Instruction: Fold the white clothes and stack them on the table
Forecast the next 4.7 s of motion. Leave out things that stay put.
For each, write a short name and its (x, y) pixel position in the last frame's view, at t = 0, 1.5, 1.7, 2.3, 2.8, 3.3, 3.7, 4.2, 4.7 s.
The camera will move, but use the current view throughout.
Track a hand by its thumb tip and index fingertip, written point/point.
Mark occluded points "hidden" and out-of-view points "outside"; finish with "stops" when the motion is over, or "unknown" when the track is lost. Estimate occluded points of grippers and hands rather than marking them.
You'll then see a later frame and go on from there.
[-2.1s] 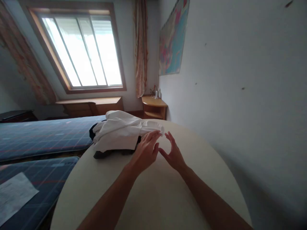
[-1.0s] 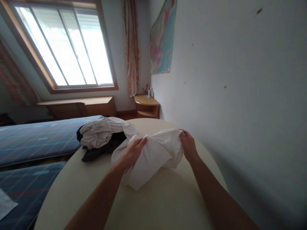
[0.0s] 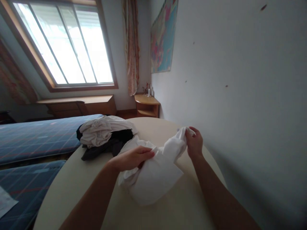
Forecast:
white T-shirt: (154, 169) (146, 157) (147, 155) (151, 152) (152, 172) (149, 167) (150, 165) (154, 163) (152, 157)
left hand: (155, 151)/(150, 161) (129, 149)/(124, 150) (126, 145)/(124, 149) (139, 145)/(138, 135) (139, 157)/(137, 155) (126, 139)/(125, 140) (133, 145)/(133, 141) (137, 171)/(142, 164) (125, 149)/(127, 146)
right hand: (185, 129)/(189, 128) (172, 152)/(169, 141) (179, 142)/(175, 134) (181, 134)/(180, 132) (181, 134)/(180, 133) (184, 132)/(185, 132) (179, 141)/(185, 139) (186, 134)/(187, 132) (180, 140)/(186, 131)

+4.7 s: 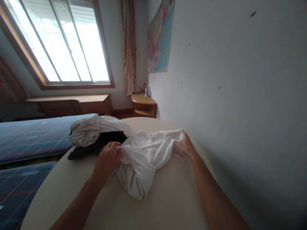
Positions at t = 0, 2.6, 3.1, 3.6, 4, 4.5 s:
white T-shirt: (146, 157) (136, 149) (141, 150) (140, 149) (144, 151) (140, 148)
left hand: (119, 150)/(122, 146) (92, 144)/(89, 144) (115, 157)/(104, 145) (98, 144)/(95, 142) (112, 159)/(104, 142) (89, 144)/(87, 144)
right hand: (174, 140)/(181, 130) (180, 133)/(181, 132) (178, 139)/(180, 132) (185, 134)/(186, 134) (189, 135)/(192, 133) (192, 136)/(192, 134)

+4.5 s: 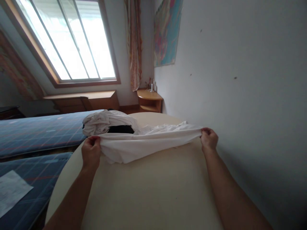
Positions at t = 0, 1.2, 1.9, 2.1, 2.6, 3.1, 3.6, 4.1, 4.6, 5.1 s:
white T-shirt: (149, 142) (151, 144) (151, 151) (152, 164) (153, 169) (154, 173) (159, 171) (157, 168) (156, 165) (154, 163)
left hand: (100, 137)/(98, 137) (113, 140)/(111, 133) (101, 158)/(104, 145) unknown
right hand: (203, 131)/(202, 129) (197, 131)/(199, 129) (208, 150)/(207, 149) (225, 176)/(219, 172) (197, 196)/(190, 190) (195, 218)/(191, 217) (182, 178)/(179, 174) (174, 132)/(173, 133) (177, 127)/(178, 129) (176, 125)/(177, 126)

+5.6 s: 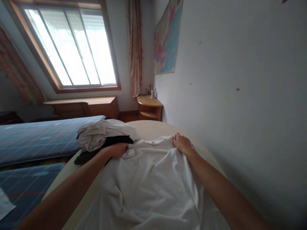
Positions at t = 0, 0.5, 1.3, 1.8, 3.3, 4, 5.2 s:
white T-shirt: (151, 184) (150, 186) (150, 183) (147, 174) (153, 183) (152, 183) (150, 175)
right hand: (175, 138)/(177, 138) (175, 139)/(176, 140) (175, 138)/(176, 138) (166, 137)/(166, 128) (184, 139)/(185, 130) (176, 164)/(178, 153) (154, 140)/(156, 136)

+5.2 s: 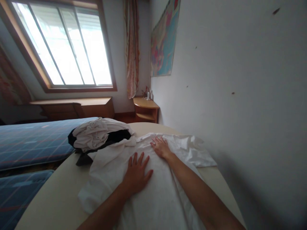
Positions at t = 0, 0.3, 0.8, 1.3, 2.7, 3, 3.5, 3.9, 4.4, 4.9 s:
right hand: (151, 143)/(153, 138) (162, 146)/(168, 140) (168, 143)/(171, 138) (154, 147)/(155, 141) (184, 146)/(184, 143) (185, 146)/(183, 144) (182, 146)/(184, 143) (182, 145)/(183, 143) (168, 155)/(168, 147) (158, 157)/(158, 148)

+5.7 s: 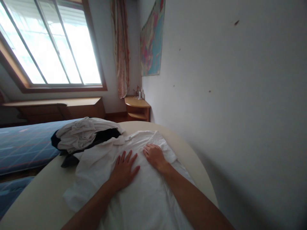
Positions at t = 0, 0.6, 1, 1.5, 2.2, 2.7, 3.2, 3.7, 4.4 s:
right hand: (143, 150)/(143, 147) (156, 150)/(159, 150) (160, 166)/(161, 166) (151, 164)/(151, 158) (155, 135)/(152, 135) (156, 132)/(154, 133) (146, 141)/(150, 135) (149, 140)/(152, 135) (154, 155)/(155, 145)

